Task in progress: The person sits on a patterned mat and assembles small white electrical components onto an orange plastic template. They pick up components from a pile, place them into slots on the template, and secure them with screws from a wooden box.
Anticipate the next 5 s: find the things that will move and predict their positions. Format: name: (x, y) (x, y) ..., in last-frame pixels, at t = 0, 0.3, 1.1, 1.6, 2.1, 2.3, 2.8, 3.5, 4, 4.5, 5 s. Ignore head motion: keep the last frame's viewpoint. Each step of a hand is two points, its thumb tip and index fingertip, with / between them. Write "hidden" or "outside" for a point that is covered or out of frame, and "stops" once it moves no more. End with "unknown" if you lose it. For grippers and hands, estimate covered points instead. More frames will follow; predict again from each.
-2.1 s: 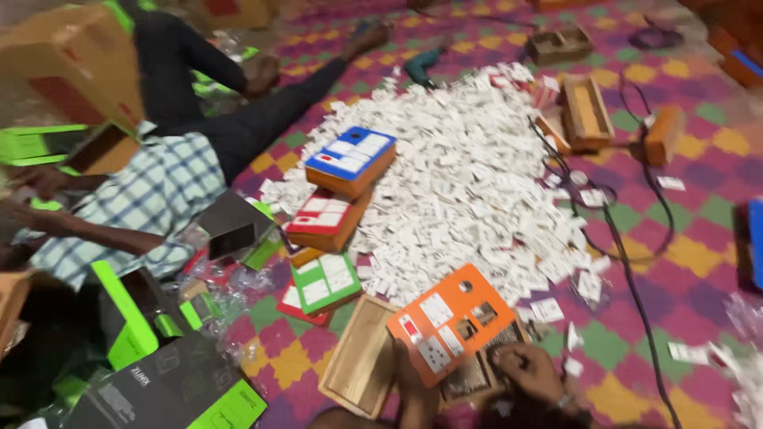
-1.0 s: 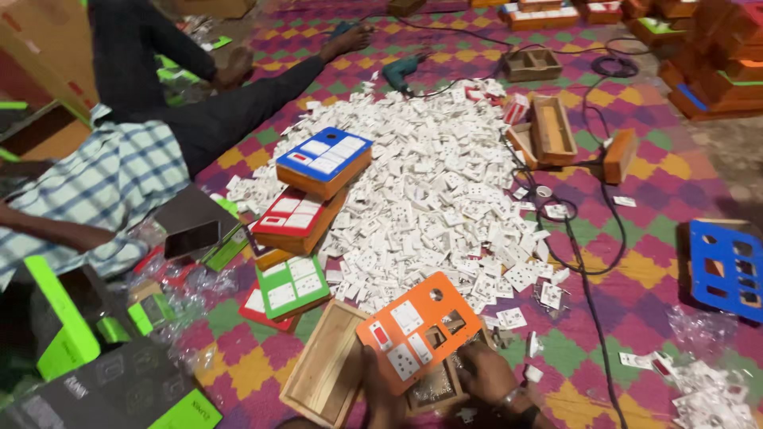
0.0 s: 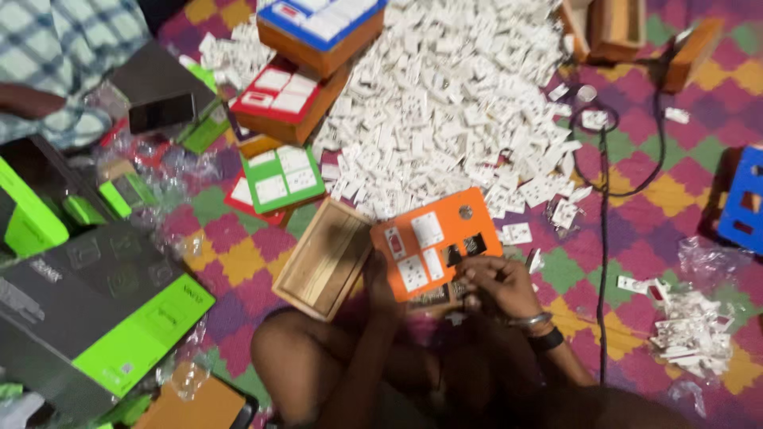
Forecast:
orange plastic switchboard plate: (436, 242) (442, 245) (451, 253) (450, 259) (441, 231) (458, 229) (470, 243) (370, 220) (369, 218) (391, 220) (424, 233)
left hand: (379, 252)/(384, 236) (386, 261)/(392, 248) (398, 265)/(411, 261) (399, 263)/(419, 257) (378, 252)/(391, 235) (400, 252)/(395, 233) (455, 299)/(462, 266) (344, 275)/(355, 252) (349, 272)/(351, 244) (367, 277)/(371, 256) (400, 288)/(407, 275)
right hand: (471, 267)/(465, 261) (459, 261)/(455, 257) (448, 269)/(450, 271) (450, 270)/(456, 275) (485, 255)/(481, 260) (495, 239)/(487, 244) (497, 236)/(485, 239) (431, 272)/(432, 268) (416, 306)/(410, 300) (420, 307)/(415, 302) (427, 254)/(428, 258)

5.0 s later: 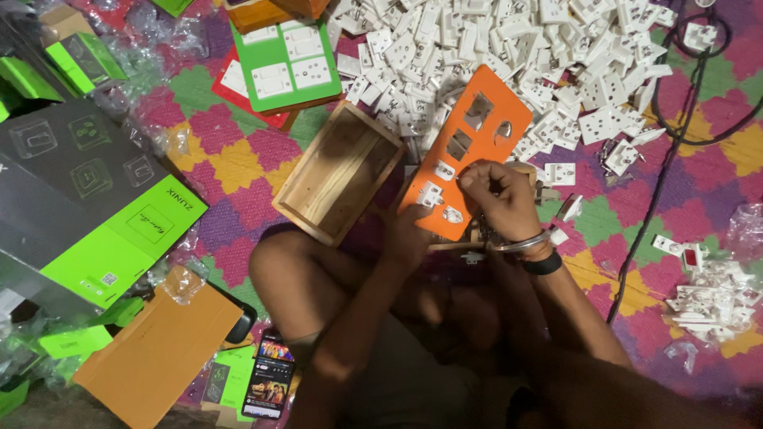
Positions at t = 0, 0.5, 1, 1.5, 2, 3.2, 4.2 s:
orange plastic switchboard plate: (465, 153) (471, 156) (467, 156) (467, 158) (467, 160) (403, 132) (492, 180)
left hand: (424, 212)/(433, 197) (433, 215)/(442, 198) (426, 210)/(436, 190) (425, 212)/(437, 189) (426, 214)/(438, 193) (375, 187)/(374, 164) (448, 229)/(463, 189)
right hand: (468, 182)/(467, 186) (472, 184)/(469, 189) (452, 204)/(459, 200) (450, 203)/(460, 202) (450, 204)/(466, 207) (441, 233)/(431, 220) (481, 190)/(477, 189)

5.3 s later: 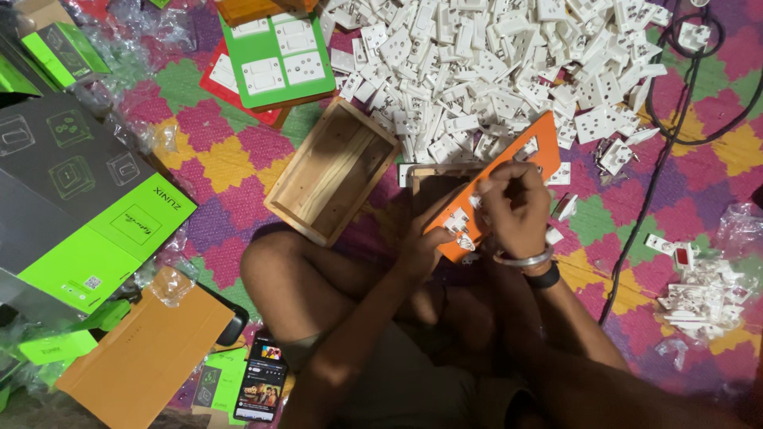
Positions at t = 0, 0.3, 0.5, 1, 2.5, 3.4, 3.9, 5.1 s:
orange plastic switchboard plate: (492, 185) (493, 185) (497, 185) (512, 162) (471, 174) (442, 154) (450, 166) (472, 173)
white five-pin socket: hidden hidden hidden hidden (493, 198) (462, 172) (470, 185) (492, 193)
left hand: (447, 234)/(462, 198) (447, 240)/(463, 193) (453, 241)/(470, 192) (425, 202)/(422, 159) (395, 184)/(423, 170) (362, 174)/(388, 155) (374, 180)/(401, 163) (391, 189)/(423, 174)
right hand: (484, 185)/(495, 183) (489, 183)/(505, 183) (499, 181)/(512, 180) (551, 197)/(552, 189) (485, 215)/(510, 208) (489, 218)/(490, 209) (499, 218)/(501, 214) (498, 211)/(513, 206)

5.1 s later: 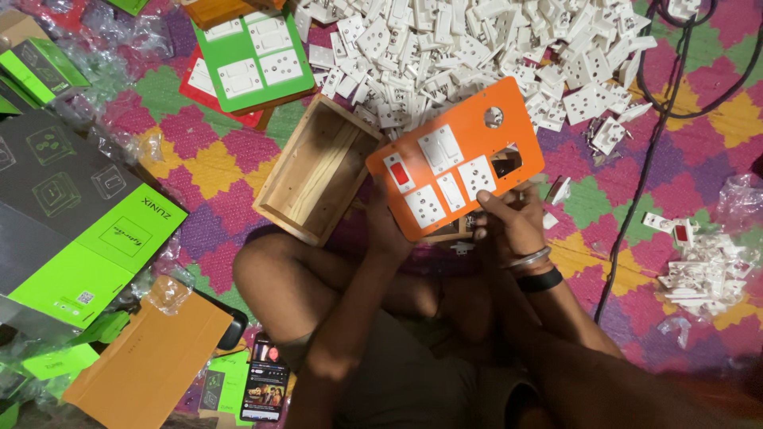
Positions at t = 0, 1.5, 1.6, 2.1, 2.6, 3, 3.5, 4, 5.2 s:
orange plastic switchboard plate: (455, 158) (453, 167) (460, 168) (461, 172) (465, 173) (463, 169) (456, 161) (483, 161) (348, 135)
white five-pin socket: (477, 178) (470, 187) (475, 190) (476, 193) (480, 194) (480, 191) (476, 182) (484, 184) (326, 133)
left hand: (376, 182)/(407, 164) (385, 177)/(405, 161) (391, 179)/(409, 162) (397, 181)/(413, 164) (402, 183)/(420, 171) (395, 183)/(418, 165) (382, 177)/(398, 160) (467, 231)/(443, 175) (295, 191)/(318, 152)
right hand: (484, 195)/(498, 189) (491, 188)/(485, 180) (490, 183)/(486, 176) (485, 185)/(485, 180) (489, 183)/(491, 181) (487, 181)/(504, 192) (518, 169)/(531, 171) (554, 172)/(557, 144) (430, 217)/(436, 212)

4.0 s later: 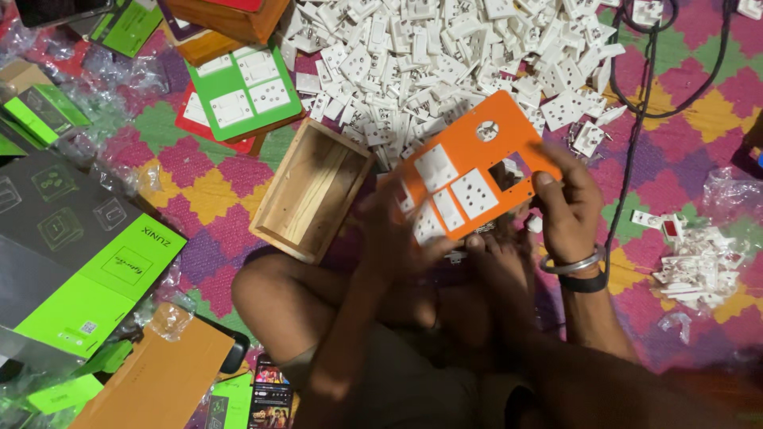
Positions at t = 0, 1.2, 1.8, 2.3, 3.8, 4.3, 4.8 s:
orange plastic switchboard plate: (471, 170) (340, 151) (374, 152) (383, 154) (421, 175) stops
white five-pin socket: (473, 193) (319, 151) (354, 150) (368, 153) (412, 174) stops
left hand: (460, 239)/(432, 186) (291, 208)/(312, 169) (324, 200)/(345, 166) (338, 198)/(359, 176) (379, 214)/(397, 172) (378, 211)/(398, 178) (377, 212)/(402, 180)
right hand: (541, 178)/(542, 151) (426, 227)/(431, 222) (420, 238)/(421, 226) (427, 232)/(430, 228) (435, 176)/(432, 179) (429, 190)/(430, 186) (425, 192)/(435, 177)

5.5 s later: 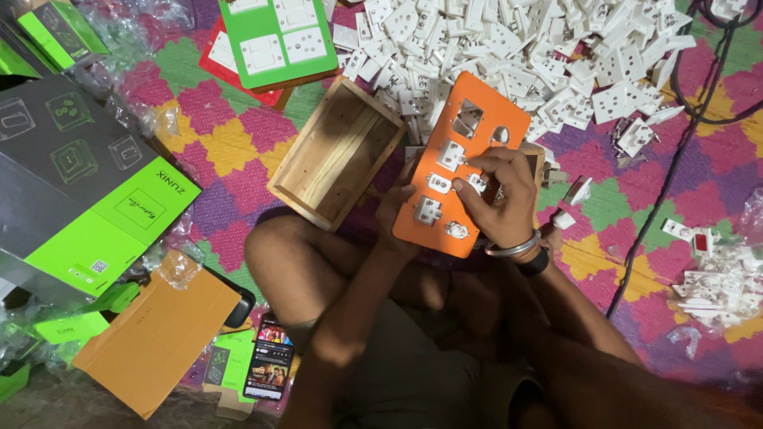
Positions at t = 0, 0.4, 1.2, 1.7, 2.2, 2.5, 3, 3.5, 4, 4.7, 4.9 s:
orange plastic switchboard plate: (461, 164) (461, 166) (498, 145) (448, 102) (471, 99) (460, 108) (457, 141) (501, 184) (501, 188) (509, 195) (510, 197)
white five-pin socket: (451, 155) (452, 156) (508, 118) (430, 67) (463, 68) (446, 91) (451, 134) (497, 181) (498, 186) (510, 190) (511, 192)
left hand: (408, 189)/(436, 163) (409, 190)/(436, 161) (471, 173)/(472, 154) (391, 135)/(402, 122) (434, 131)/(440, 116) (410, 142)/(441, 126) (411, 175)/(434, 140) (456, 206)/(488, 168) (464, 210)/(489, 171) (473, 217)/(498, 178) (475, 218)/(499, 179)
right hand: (456, 182)/(475, 166) (456, 183)/(476, 161) (498, 170)/(511, 155) (484, 196)/(505, 184) (466, 194)/(469, 181) (470, 205)/(468, 194) (512, 181)/(511, 174) (505, 175)/(503, 164) (506, 178)/(507, 167) (519, 168)/(527, 166) (524, 168)/(536, 168)

